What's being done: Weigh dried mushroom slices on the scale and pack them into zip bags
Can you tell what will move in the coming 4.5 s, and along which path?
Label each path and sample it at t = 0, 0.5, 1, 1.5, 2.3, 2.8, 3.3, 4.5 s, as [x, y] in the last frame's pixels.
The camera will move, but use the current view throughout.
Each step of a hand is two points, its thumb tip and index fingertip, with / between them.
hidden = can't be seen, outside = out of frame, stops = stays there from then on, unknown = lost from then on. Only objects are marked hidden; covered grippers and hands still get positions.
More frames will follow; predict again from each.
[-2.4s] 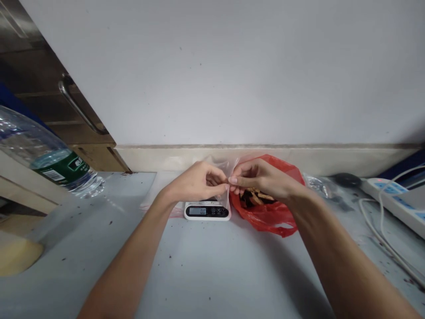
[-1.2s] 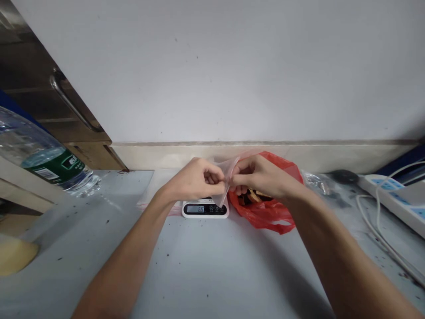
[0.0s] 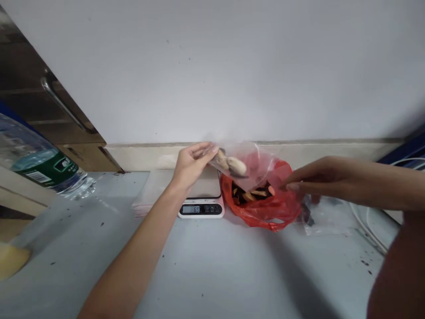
clear zip bag: [242, 164] [265, 163] [240, 158] [214, 152] [162, 166] [153, 192] [161, 197] [156, 189]
left hand: [223, 148]/[217, 145] [251, 149]/[259, 148] [252, 161]/[240, 122] [196, 138]/[186, 139] [143, 138]/[141, 143] [145, 174]/[142, 178] [175, 189]/[173, 177] [244, 181]/[245, 160]
right hand: [276, 190]/[278, 199] [273, 175]/[273, 169] unknown

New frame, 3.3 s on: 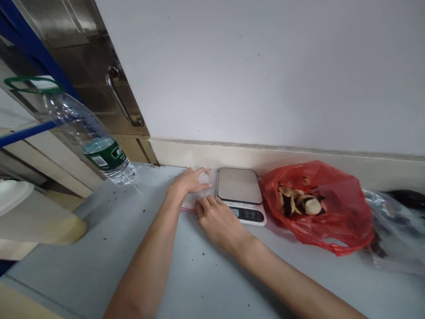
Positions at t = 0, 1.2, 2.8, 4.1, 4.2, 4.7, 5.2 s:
clear zip bag: [395, 230] hidden [310, 185] [344, 172] [351, 176] [392, 158] [357, 153]
left hand: [211, 187]/[206, 174] [300, 189]/[298, 166] [283, 177]/[273, 187] [312, 153]/[312, 148] [318, 153]/[319, 149] [345, 151]/[355, 134] [342, 151]/[333, 109]

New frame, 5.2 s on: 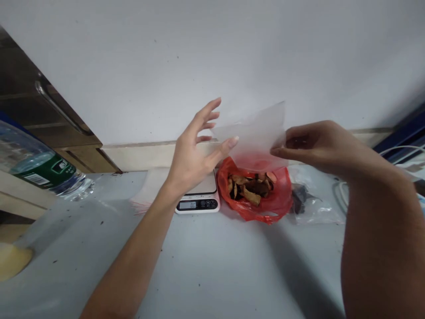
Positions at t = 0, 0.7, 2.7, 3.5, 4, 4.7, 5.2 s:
clear zip bag: [251, 139] [166, 145] [151, 186] stops
clear zip bag: [315, 201] [315, 201] [315, 201] [313, 176] [311, 157] [228, 158] [229, 164]
left hand: [239, 139]/[230, 105] [133, 145]/[132, 147] [239, 203]/[241, 195] [258, 191]/[246, 204] [243, 158]/[241, 148] [199, 141]/[190, 134] [228, 173]/[221, 177]
right hand: [265, 152]/[273, 159] [191, 140]/[191, 140] [264, 177]/[264, 185] unknown

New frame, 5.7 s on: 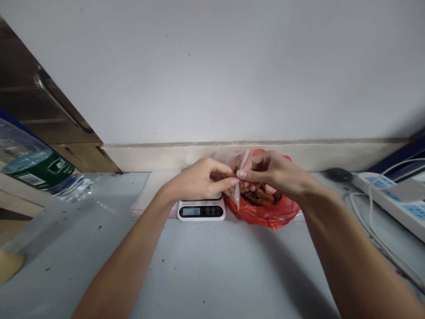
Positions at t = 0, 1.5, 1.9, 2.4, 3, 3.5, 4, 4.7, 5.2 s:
clear zip bag: [236, 175] [258, 156] [274, 164] [305, 146] [255, 154] [174, 172] [142, 193] [159, 199] [153, 193]
left hand: [237, 182]/[233, 195] [235, 144]/[223, 142] [258, 143]/[256, 142] [256, 167]/[250, 143] [226, 135]/[209, 95] [164, 134]/[157, 141] [140, 173]/[131, 181] [174, 197]/[180, 176] [226, 171]/[231, 167]
right hand: [230, 182]/[248, 186] [302, 194]/[294, 200] [278, 178]/[277, 172] [296, 165]/[300, 171] [265, 154]/[271, 159] [199, 170]/[211, 164] [145, 207]/[143, 210] [160, 247]/[155, 232] [296, 169]/[300, 170]

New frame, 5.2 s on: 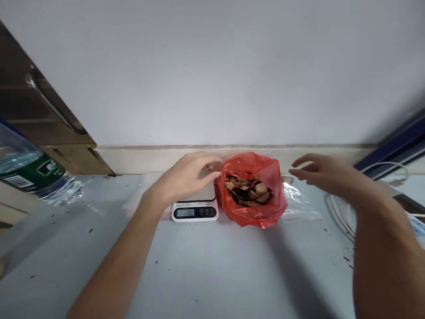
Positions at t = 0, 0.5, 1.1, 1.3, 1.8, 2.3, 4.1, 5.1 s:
clear zip bag: [300, 200] [299, 197] [307, 184] [313, 159] [248, 189] [217, 180] [242, 166] [248, 140]
left hand: [219, 173]/[224, 169] [263, 199]/[259, 194] [244, 165]/[245, 168] [232, 147]/[232, 144] [230, 155]/[223, 148] [198, 157]/[195, 148] [227, 147]/[220, 151] [226, 147]/[206, 137]
right hand: [283, 171]/[287, 172] [298, 190]/[300, 185] [296, 168]/[297, 161] [306, 141]/[316, 130] [239, 163]/[240, 144] [233, 186]/[248, 191] [279, 178]/[281, 180] [263, 156]/[267, 161]

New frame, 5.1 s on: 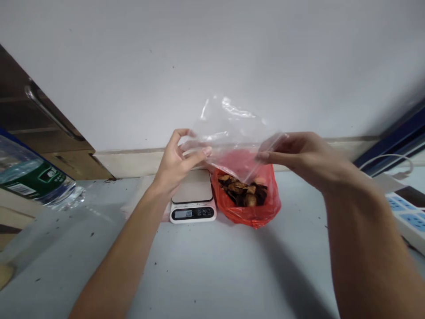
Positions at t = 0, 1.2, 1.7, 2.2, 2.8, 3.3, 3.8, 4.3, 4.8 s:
clear zip bag: [234, 140] [145, 196] [151, 200] [147, 210] stops
left hand: [215, 148]/[198, 138] [139, 187]/[132, 184] [165, 203]/[171, 181] [169, 188]/[175, 173] [164, 202]/[168, 200] [159, 196]/[161, 191] [157, 192]/[147, 198] [157, 195]/[153, 199] [160, 195]/[160, 197]
right hand: [252, 156]/[260, 160] [140, 228]/[137, 227] [145, 233]/[138, 228] [238, 201]/[252, 208] [229, 189]/[236, 197] [225, 194]/[233, 201] [224, 189]/[228, 198] [241, 197]/[236, 183] [241, 194]/[232, 191]

